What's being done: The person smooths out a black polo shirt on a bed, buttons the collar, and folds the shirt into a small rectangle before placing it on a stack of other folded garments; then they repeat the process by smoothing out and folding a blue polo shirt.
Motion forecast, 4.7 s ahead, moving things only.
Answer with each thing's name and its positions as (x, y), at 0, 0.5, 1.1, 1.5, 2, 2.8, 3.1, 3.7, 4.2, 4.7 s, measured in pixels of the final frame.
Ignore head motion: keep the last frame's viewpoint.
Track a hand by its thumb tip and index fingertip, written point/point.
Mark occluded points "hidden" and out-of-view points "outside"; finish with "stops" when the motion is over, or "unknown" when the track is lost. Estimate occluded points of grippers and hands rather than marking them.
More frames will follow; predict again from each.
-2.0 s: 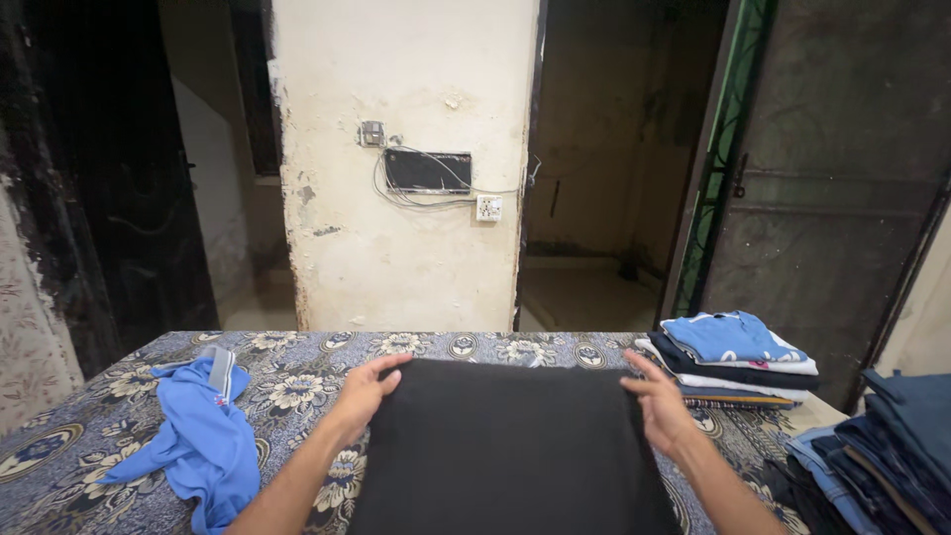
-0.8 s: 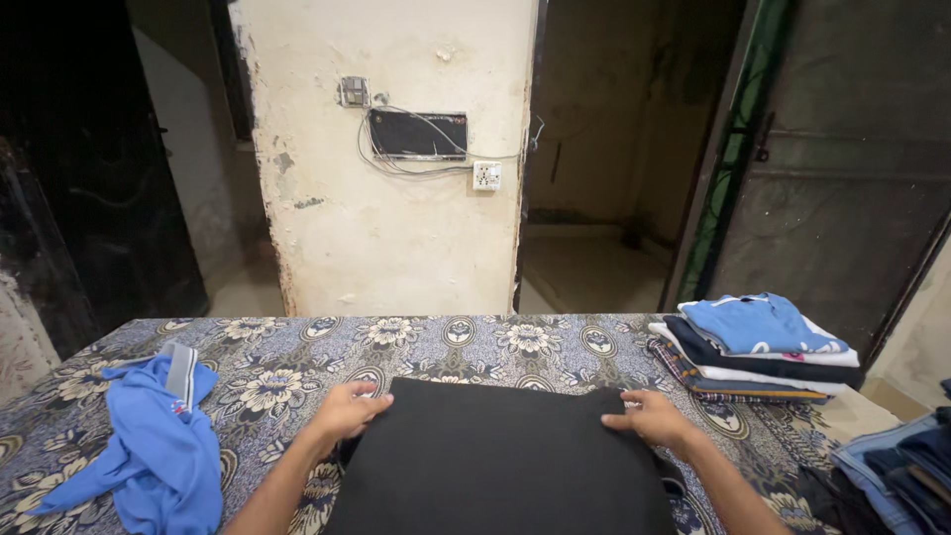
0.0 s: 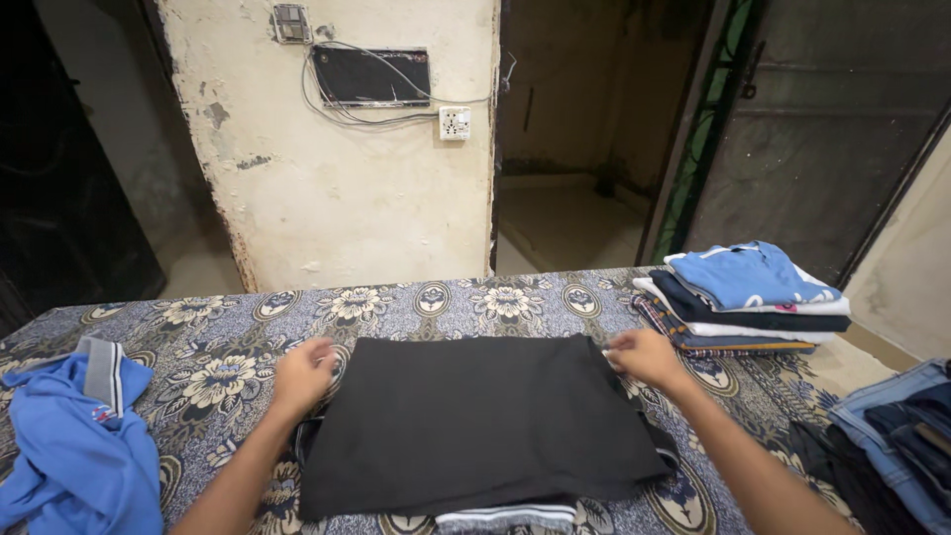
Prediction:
black polo shirt: (478, 428) (472, 415) (480, 431) (478, 423) (480, 418) (480, 408) (482, 411) (479, 420) (481, 415) (485, 414)
left hand: (333, 355)/(328, 345) (326, 404)/(314, 392) (324, 414)/(318, 403) (281, 440)/(288, 409) (371, 372)/(336, 357) (348, 326)/(341, 339) (364, 346)/(347, 317) (360, 345)/(342, 327) (352, 444)/(315, 442) (340, 431)/(323, 426)
right hand: (609, 354)/(609, 350) (634, 420)/(639, 412) (647, 419)/(639, 398) (700, 429)/(695, 407) (586, 362)/(600, 352) (590, 331)/(594, 314) (582, 326)/(583, 312) (579, 332)/(586, 307) (608, 423)/(639, 405) (628, 412)/(650, 404)

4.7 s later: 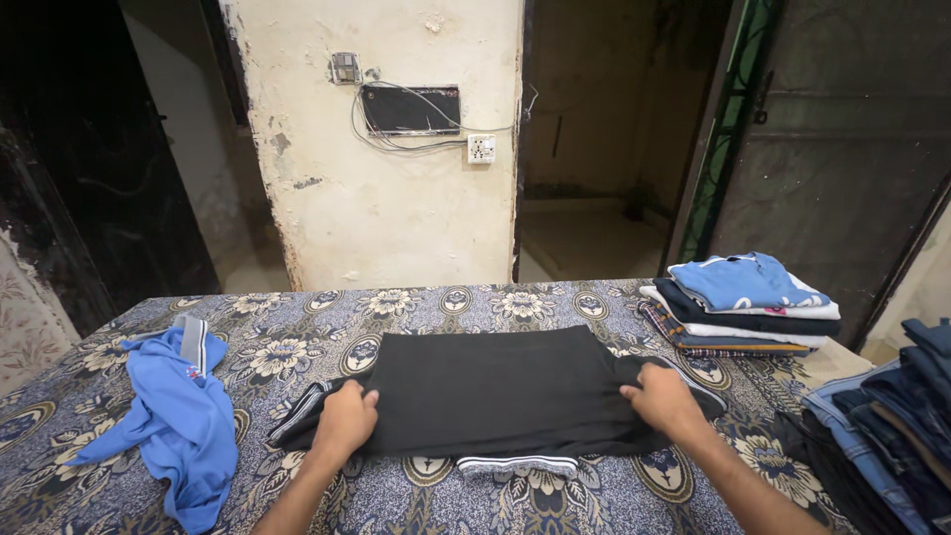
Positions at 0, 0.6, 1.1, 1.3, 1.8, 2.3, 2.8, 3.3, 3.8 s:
black polo shirt: (498, 395) (498, 397) (491, 389) (486, 392) (488, 391) (490, 387) (506, 388) (492, 392) (478, 391)
left hand: (376, 399)/(361, 395) (380, 377)/(360, 392) (399, 327)/(381, 327) (394, 329)/(385, 314) (389, 314)/(376, 314) (445, 347)/(440, 330) (499, 406)/(486, 370) (614, 414)/(597, 379) (587, 373)/(574, 358)
right hand: (622, 393)/(642, 388) (601, 370)/(621, 373) (578, 330)/(596, 315) (578, 321)/(586, 307) (579, 313)/(586, 298) (537, 347)/(551, 319) (601, 406)/(603, 377) (680, 402)/(727, 390) (643, 372)/(637, 317)

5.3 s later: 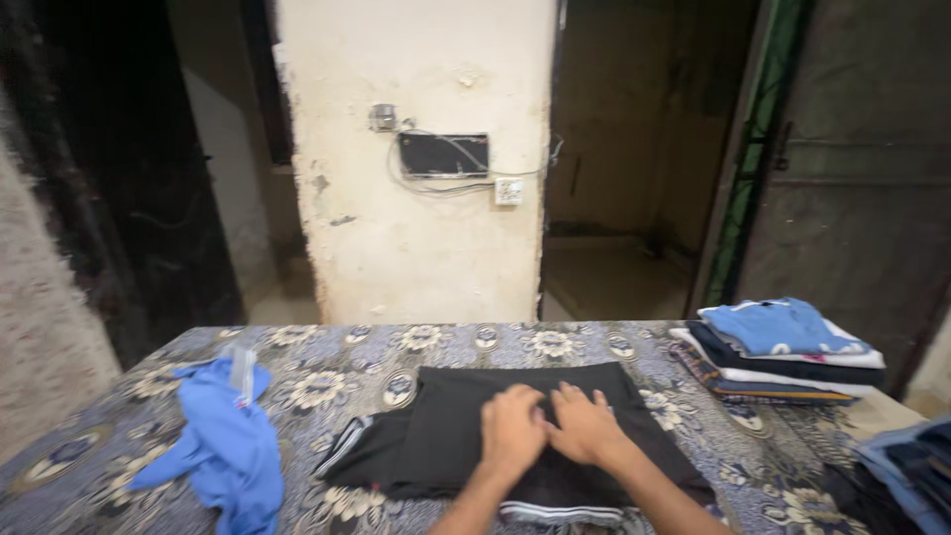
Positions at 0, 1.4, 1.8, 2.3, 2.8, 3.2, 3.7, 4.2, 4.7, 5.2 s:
black polo shirt: (520, 438) (539, 443) (546, 444) (554, 441) (579, 439) (576, 451) (579, 451) (553, 441) stops
left hand: (537, 413)/(539, 398) (406, 392)/(397, 404) (433, 456)/(406, 448) (447, 473)/(414, 458) (519, 470)/(512, 431) (581, 494)/(563, 467) (723, 525)/(691, 479) (601, 449)/(585, 444) (568, 452)/(555, 437) (541, 440)/(523, 410)
right hand: (545, 426)/(557, 391) (443, 422)/(453, 410) (448, 438)/(450, 421) (406, 421)/(443, 396) (510, 389)/(527, 381) (555, 407)/(571, 396) (657, 424)/(666, 400) (559, 407)/(568, 378) (556, 397)/(562, 394) (564, 419)/(570, 391)

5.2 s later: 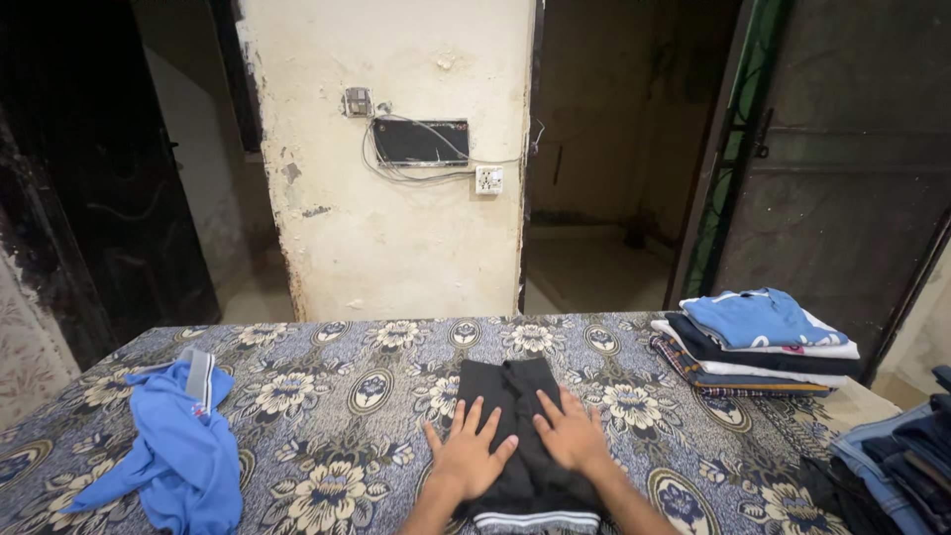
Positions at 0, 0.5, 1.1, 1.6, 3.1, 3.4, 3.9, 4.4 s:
black polo shirt: (520, 443) (514, 431) (519, 439) (529, 465) (542, 457) (609, 403) (736, 282) (743, 303)
left hand: (512, 443)/(494, 411) (487, 408)/(458, 385) (479, 400)/(455, 390) (456, 428)/(466, 425) (491, 424)/(485, 436) (551, 399)/(555, 379) (689, 291)/(671, 272) (726, 334)/(723, 316)
right hand: (537, 418)/(543, 388) (544, 404)/(559, 375) (550, 391)/(557, 387) (597, 412)/(593, 407) (594, 468)/(610, 431) (665, 402)/(677, 375) (801, 278)/(792, 261) (750, 321)/(751, 313)

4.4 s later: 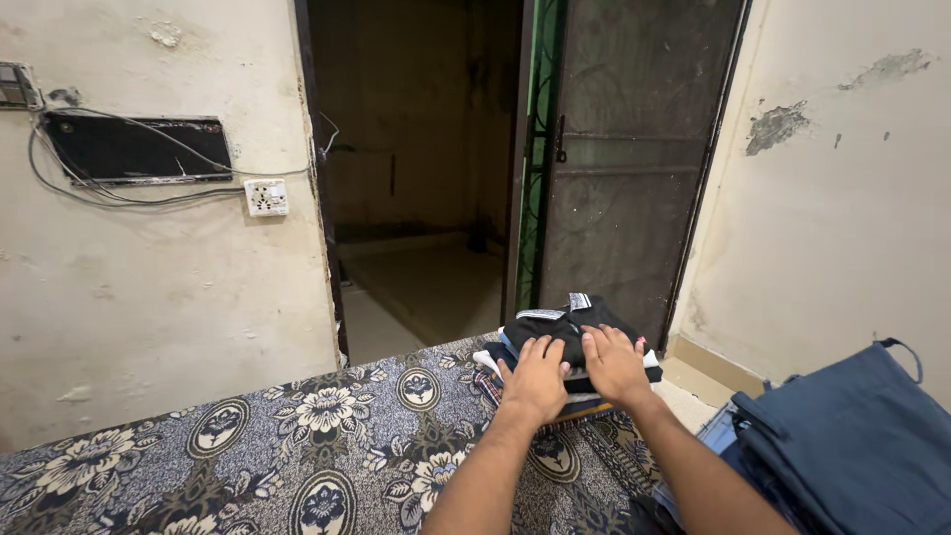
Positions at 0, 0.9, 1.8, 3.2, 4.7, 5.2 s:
black polo shirt: (575, 330) (603, 326) stops
left hand: (565, 368)/(559, 343) (215, 481)/(211, 408) outside outside/(341, 514) outside outside/(220, 507)
right hand: (588, 340)/(588, 328) (246, 457)/(273, 393) outside outside outside (438, 520)/(444, 498)

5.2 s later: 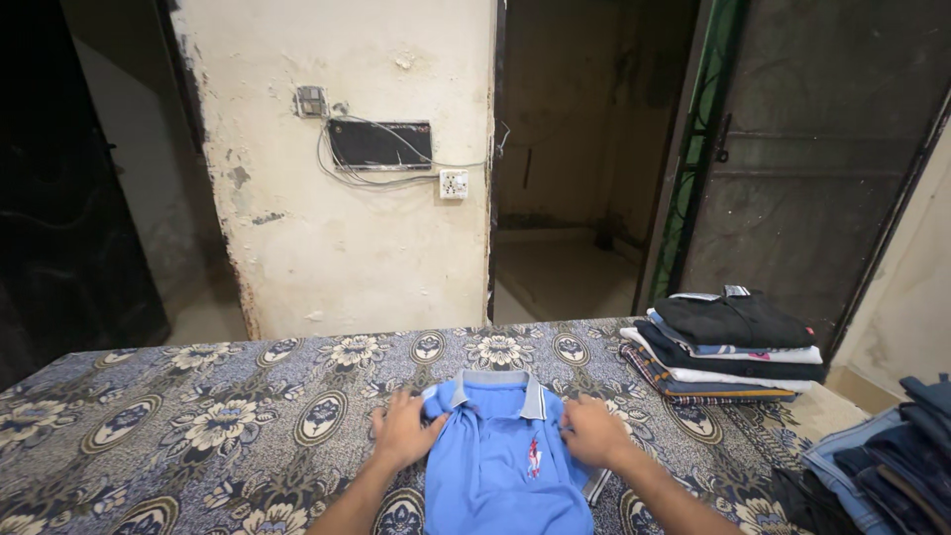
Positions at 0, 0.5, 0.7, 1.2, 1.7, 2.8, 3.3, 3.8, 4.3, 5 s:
blue polo shirt with grey collar: (502, 461) (492, 456) (490, 458) (475, 418) (482, 442) (473, 473) (477, 456) (482, 436) (473, 423) (463, 419)
left hand: (443, 417)/(421, 391) (353, 422)/(338, 419) (402, 381)/(409, 361) (422, 342)/(422, 332) (427, 437)/(382, 440) (358, 477)/(335, 490) (399, 410)/(378, 400) (342, 389)/(344, 367) (431, 359)/(422, 360) (388, 356)/(389, 350)
right hand: (572, 439)/(577, 426) (629, 404)/(622, 398) (573, 379)/(569, 360) (537, 338)/(535, 327) (516, 444)/(551, 461) (594, 476)/(601, 483) (572, 408)/(581, 393) (608, 386)/(609, 371) (513, 363)/(524, 364) (545, 350)/(543, 344)

